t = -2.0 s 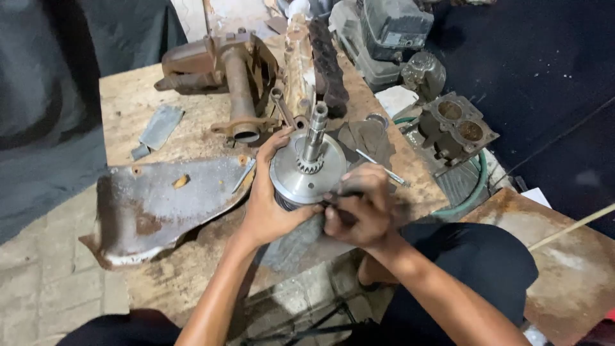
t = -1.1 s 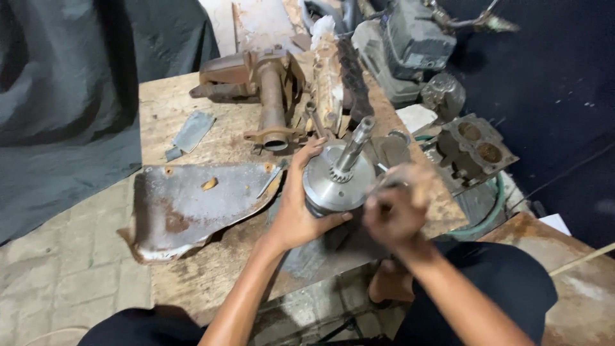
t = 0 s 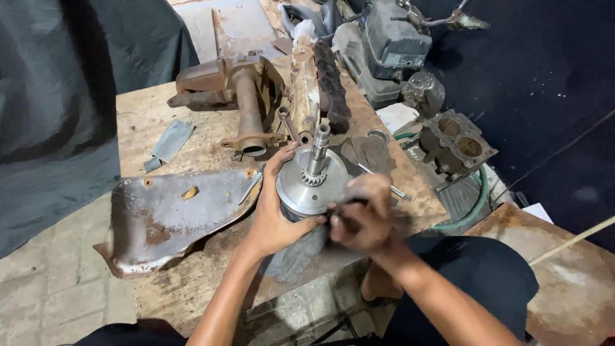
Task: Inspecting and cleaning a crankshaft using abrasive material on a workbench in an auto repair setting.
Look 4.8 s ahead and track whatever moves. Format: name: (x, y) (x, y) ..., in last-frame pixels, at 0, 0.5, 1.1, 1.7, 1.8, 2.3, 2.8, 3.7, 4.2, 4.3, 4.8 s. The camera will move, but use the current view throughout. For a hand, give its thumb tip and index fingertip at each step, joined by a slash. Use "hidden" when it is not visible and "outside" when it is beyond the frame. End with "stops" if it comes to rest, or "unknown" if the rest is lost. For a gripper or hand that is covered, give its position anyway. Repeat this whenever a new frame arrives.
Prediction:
small gray piece of sandpaper: (337, 202) (352, 185) (349, 185) (351, 188) (351, 185) (343, 199) (349, 189) (352, 185) (340, 202) (352, 186) (347, 192)
right hand: (332, 220)/(342, 215) (349, 200)/(355, 199) (347, 191)/(352, 195) (345, 196)/(353, 195) (348, 197)/(354, 198) (334, 209)/(345, 206) (345, 201)/(351, 200) (350, 192)/(357, 193) (332, 213)/(339, 214) (344, 201)/(356, 203) (341, 201)/(352, 204)

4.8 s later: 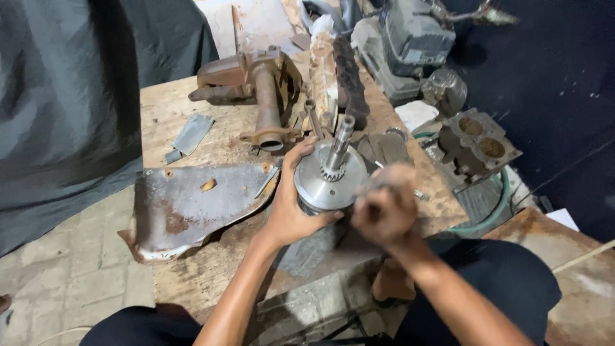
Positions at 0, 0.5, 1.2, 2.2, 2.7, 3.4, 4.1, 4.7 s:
small gray piece of sandpaper: (364, 188) (368, 183) (368, 179) (372, 177) (355, 199) (360, 193) (368, 181) (359, 190)
right hand: (357, 197)/(369, 201) (361, 198)/(370, 197) (367, 188)/(369, 187) (371, 189)/(381, 190) (350, 207)/(350, 200) (353, 209)/(360, 203) (368, 189)/(371, 189) (356, 201)/(365, 199)

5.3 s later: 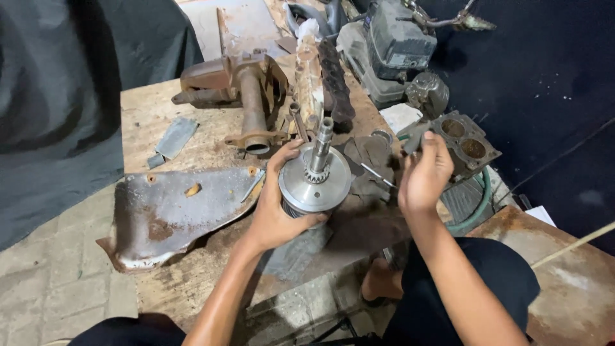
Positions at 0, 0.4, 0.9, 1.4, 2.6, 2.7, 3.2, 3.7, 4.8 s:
small gray piece of sandpaper: (414, 140) (402, 133) (364, 156) (352, 175) (354, 176) (353, 186) (356, 176) (341, 198) (357, 172)
left hand: (332, 216)/(299, 150) (317, 223)/(304, 150) (334, 218)/(296, 143) (341, 212)/(285, 137) (340, 212)/(293, 138) stops
right hand: (426, 134)/(417, 142) (416, 129)/(410, 136) (355, 168)/(354, 167) (348, 194)/(348, 191) (352, 192)/(348, 185) (344, 202)/(345, 200) (351, 195)/(351, 186) (334, 215)/(334, 209) (355, 187)/(350, 183)

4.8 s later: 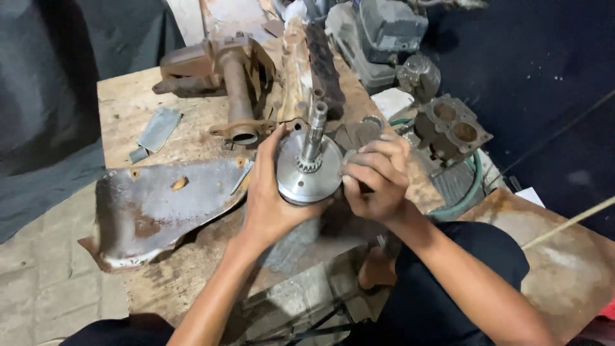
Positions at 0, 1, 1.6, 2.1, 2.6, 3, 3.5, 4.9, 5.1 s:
small gray piece of sandpaper: (349, 160) (348, 160) (350, 160) (345, 173) (342, 175) (335, 188) (348, 161) (332, 191) (346, 168)
left hand: (333, 201)/(283, 123) (330, 202)/(288, 136) (331, 201)/(287, 134) (330, 202)/(287, 137) (334, 201)/(290, 136) (330, 204)/(288, 138) (332, 202)/(288, 137) (327, 203)/(286, 134) (329, 203)/(287, 132)
right hand: (348, 175)/(342, 171) (343, 180)/(343, 175) (344, 179)/(347, 173) (339, 193)/(341, 191) (337, 193)/(339, 188) (332, 207)/(333, 200) (345, 182)/(345, 175) (324, 209)/(323, 203) (341, 183)/(344, 186)

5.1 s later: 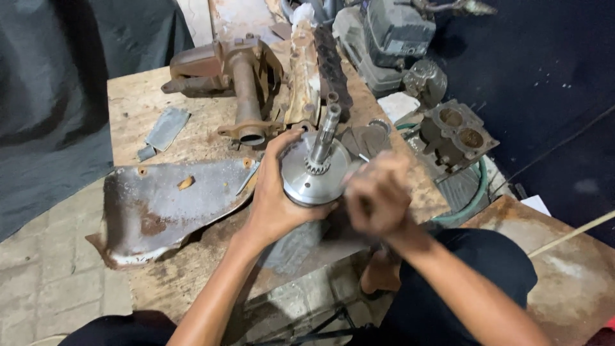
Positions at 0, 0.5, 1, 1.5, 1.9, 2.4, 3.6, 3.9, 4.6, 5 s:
small gray piece of sandpaper: (353, 171) (350, 177) (340, 193) (353, 169) (344, 191) (352, 175) (341, 185) (338, 190) (360, 167) (375, 176)
right hand: (347, 186)/(350, 189) (350, 185)/(349, 189) (335, 212)/(334, 206) (352, 188)/(352, 186) (338, 212)/(335, 206) (344, 193)/(345, 189) (334, 205)/(334, 195) (332, 207)/(331, 201) (360, 181)/(360, 186) (386, 167)/(380, 172)

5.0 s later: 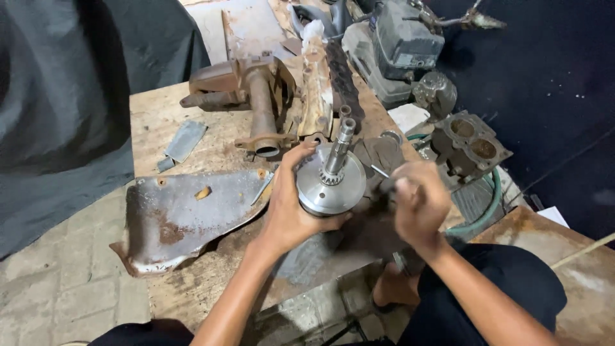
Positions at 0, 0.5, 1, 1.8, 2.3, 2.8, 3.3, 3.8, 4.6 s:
small gray piece of sandpaper: (387, 185) (368, 186) (354, 206) (364, 192) (354, 204) (372, 179) (351, 203) (369, 181) (350, 205)
right hand: (399, 177)/(393, 182) (359, 199)/(361, 198) (348, 221)/(349, 219) (360, 206)/(358, 201) (352, 220)/(350, 213) (368, 198)/(369, 192) (347, 216)/(344, 210) (364, 199)/(362, 194) (348, 221)/(347, 212)

